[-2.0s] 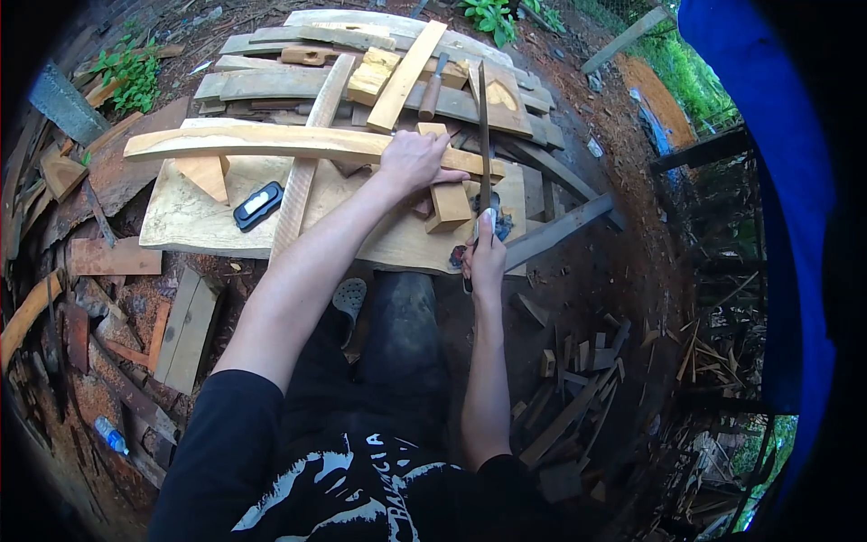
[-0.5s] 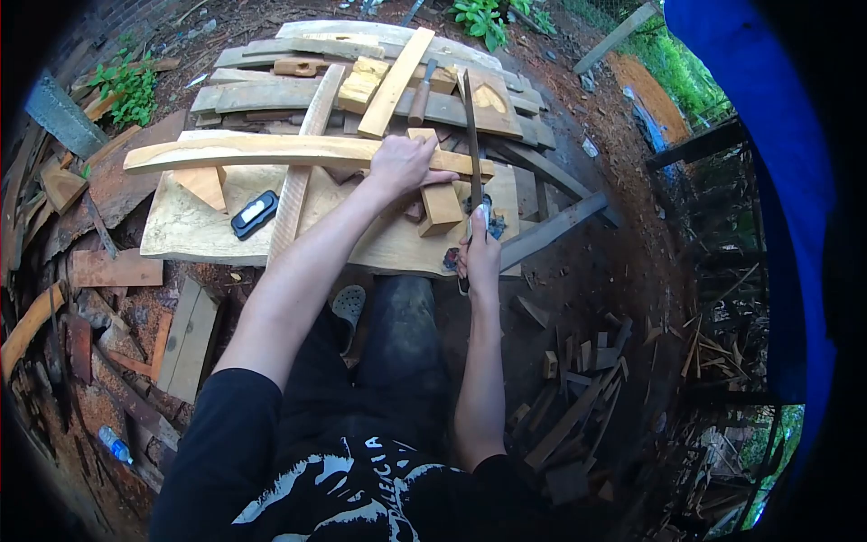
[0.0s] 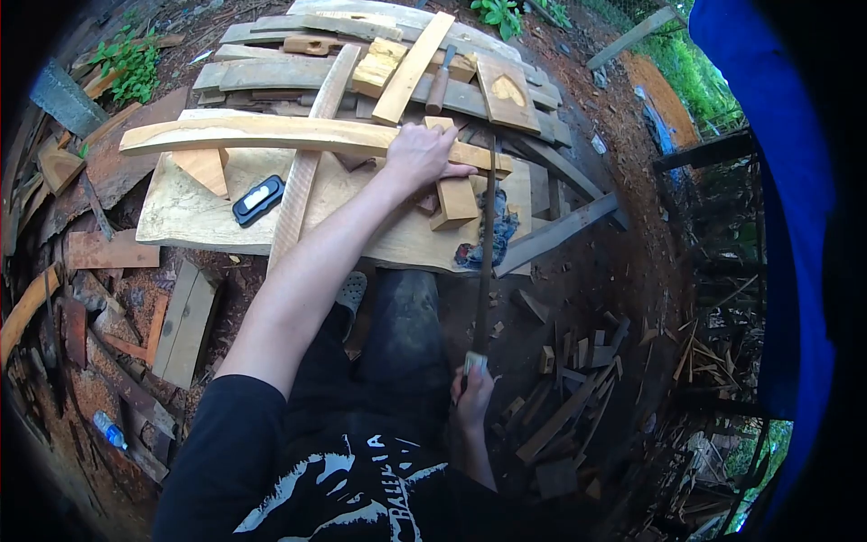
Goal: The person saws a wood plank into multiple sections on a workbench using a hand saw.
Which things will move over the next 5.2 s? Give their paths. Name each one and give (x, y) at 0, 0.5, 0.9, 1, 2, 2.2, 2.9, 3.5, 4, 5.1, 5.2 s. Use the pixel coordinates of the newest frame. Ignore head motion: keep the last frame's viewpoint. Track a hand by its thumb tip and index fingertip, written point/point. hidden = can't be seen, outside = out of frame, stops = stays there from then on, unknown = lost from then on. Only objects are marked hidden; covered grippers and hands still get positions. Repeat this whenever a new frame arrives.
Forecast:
hand saw: (485, 282) (494, 184) (494, 165) (494, 165) (494, 180) (494, 176) (496, 241) (488, 269) (494, 177) (496, 167) (493, 180)
right hand: (477, 359)/(460, 368) (501, 226)/(480, 256) (492, 205)/(474, 232) (491, 207)/(473, 233) (499, 227)/(479, 255) (498, 214)/(477, 242) (497, 305)/(479, 330) (481, 346)/(463, 363) (499, 220)/(477, 249) (494, 206)/(478, 235) (493, 225)/(474, 251)

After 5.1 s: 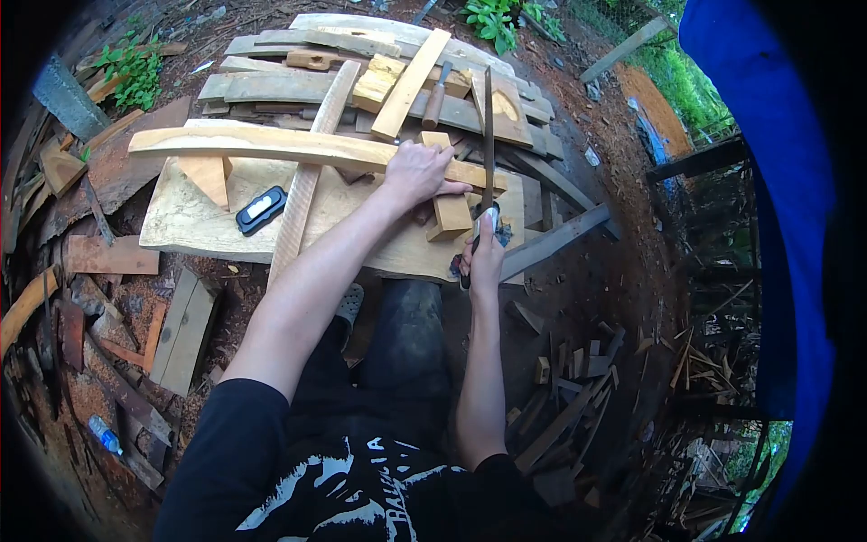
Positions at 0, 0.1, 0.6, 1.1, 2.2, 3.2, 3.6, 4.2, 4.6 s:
hand saw: (489, 180) (487, 192) (485, 269) (487, 198) (486, 203) (485, 201) (485, 283) (487, 193) (486, 293)
right hand: (488, 217)/(472, 246) (487, 235)/(469, 260) (483, 341)/(466, 358) (488, 242)/(467, 266) (481, 264)/(466, 282) (485, 249)/(467, 277) (477, 367)/(461, 385) (495, 243)/(468, 270) (483, 386)/(458, 397)

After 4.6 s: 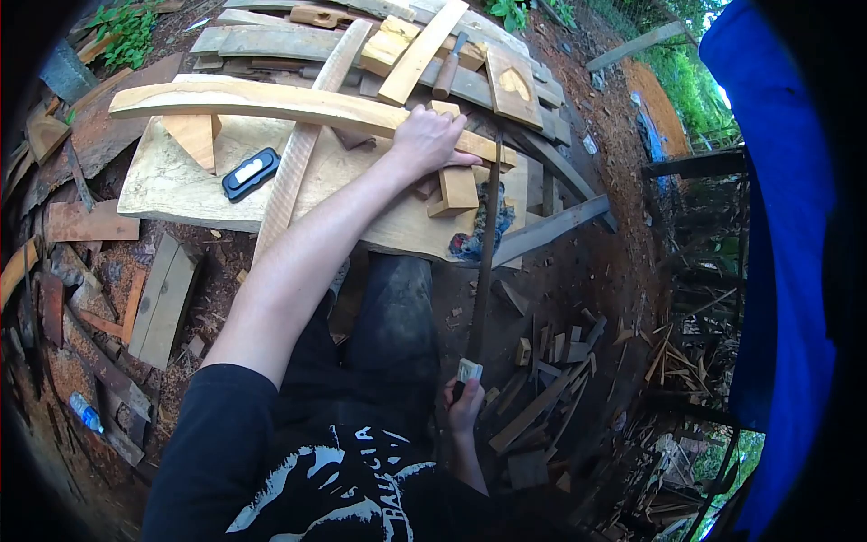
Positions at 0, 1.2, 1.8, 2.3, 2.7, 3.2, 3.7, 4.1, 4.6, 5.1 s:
hand saw: (485, 276) (494, 230) (495, 193) (490, 221) (497, 170) (485, 255) (501, 161) (486, 234) (499, 166) (489, 222)
right hand: (476, 372)/(449, 381) (495, 302)/(467, 330) (489, 265)/(462, 288) (482, 296)/(458, 316) (494, 219)/(468, 246) (475, 336)/(450, 354) (501, 198)/(474, 227) (476, 312)/(452, 331) (502, 217)/(473, 248) (483, 303)/(456, 324)

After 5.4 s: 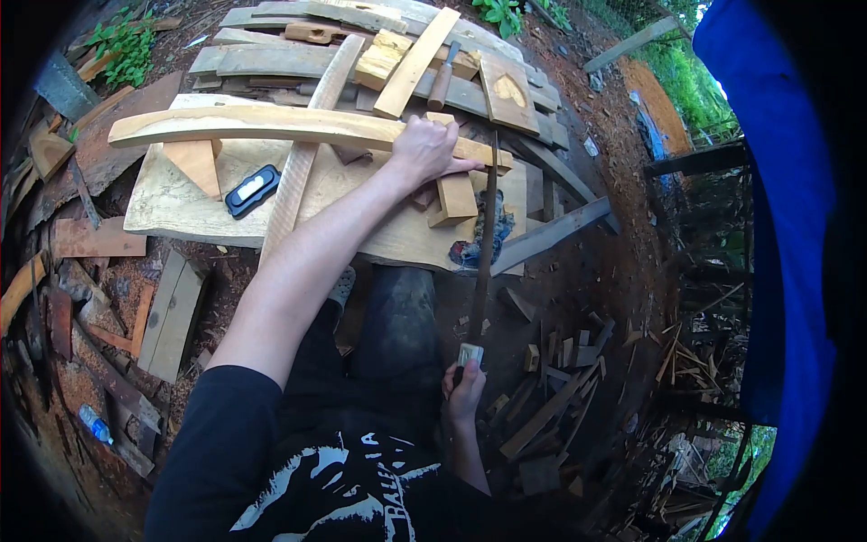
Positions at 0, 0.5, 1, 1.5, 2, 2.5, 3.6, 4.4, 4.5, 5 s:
hand saw: (484, 268) (494, 167) (485, 265) (492, 165) (483, 256) (492, 191) (496, 160) (503, 173) (506, 170) (546, 161)
long curved wood plank: (313, 125) (313, 119) (312, 117) (312, 119) (313, 115) (314, 113) (326, 110) (345, 115) (346, 114) (385, 88)
left hand: (481, 169)/(440, 143) (479, 165)/(441, 135) (476, 164)/(439, 138) (478, 162)/(438, 137) (477, 162)/(440, 137) (475, 163)/(440, 136) (471, 171)/(442, 126) (393, 150)/(373, 109) (394, 152)/(374, 113) (436, 130)/(415, 88)
right hand: (476, 358)/(451, 372) (498, 204)/(475, 239) (480, 353)/(454, 368) (497, 206)/(473, 237) (477, 344)/(453, 360) (497, 246)/(474, 281) (488, 207)/(468, 237) (488, 220)/(467, 245) (490, 218)/(470, 242) (529, 206)/(503, 225)

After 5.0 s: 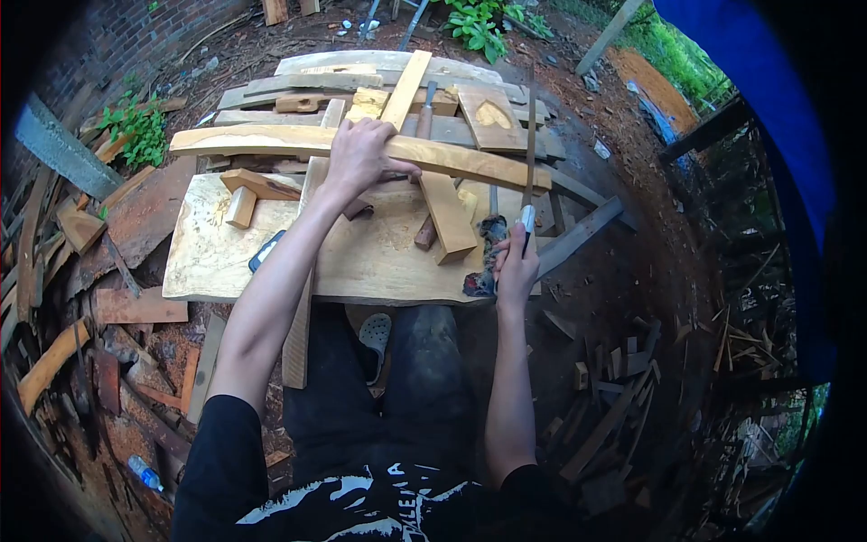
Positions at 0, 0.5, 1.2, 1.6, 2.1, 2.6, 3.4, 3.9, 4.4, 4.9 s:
hand saw: (528, 176) (498, 188) (489, 190) (489, 222) (489, 203) (491, 263) (490, 243) (491, 218) (492, 263) (487, 197)
long curved wood plank: (363, 145) (347, 184) (339, 185) (339, 184) (337, 185) (333, 187) stops
left hand: (417, 173)/(390, 139) (394, 201)/(358, 175) (476, 191)/(465, 178) (478, 189)/(460, 178) (482, 193)/(459, 180) (478, 198)/(461, 171) stops
right hand: (520, 225)/(501, 248) (500, 237)/(484, 262) (491, 238)/(473, 265) (489, 295)/(475, 314) (491, 254)/(478, 283) (492, 338)/(478, 360) (497, 315)/(480, 343) (498, 266)/(483, 298) (497, 338)/(481, 363) (495, 239)/(479, 273)

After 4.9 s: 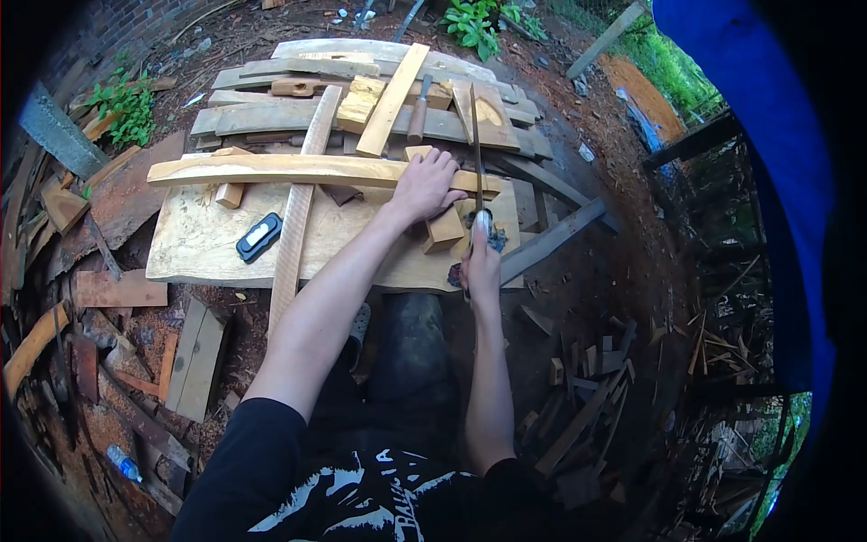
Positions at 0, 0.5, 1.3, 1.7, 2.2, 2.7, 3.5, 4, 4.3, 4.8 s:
hand saw: (478, 190) (479, 275) (478, 252) (479, 214) (478, 200) (477, 263) (477, 227) (478, 217) (477, 206) (480, 255)
right hand: (484, 231)/(467, 263) (481, 350)/(461, 370) (482, 324)/(461, 347) (488, 261)/(467, 289) (479, 246)/(456, 272) (479, 338)/(456, 357) (480, 294)/(460, 318) (482, 274)/(466, 304) (480, 258)/(462, 285) (483, 324)/(465, 349)

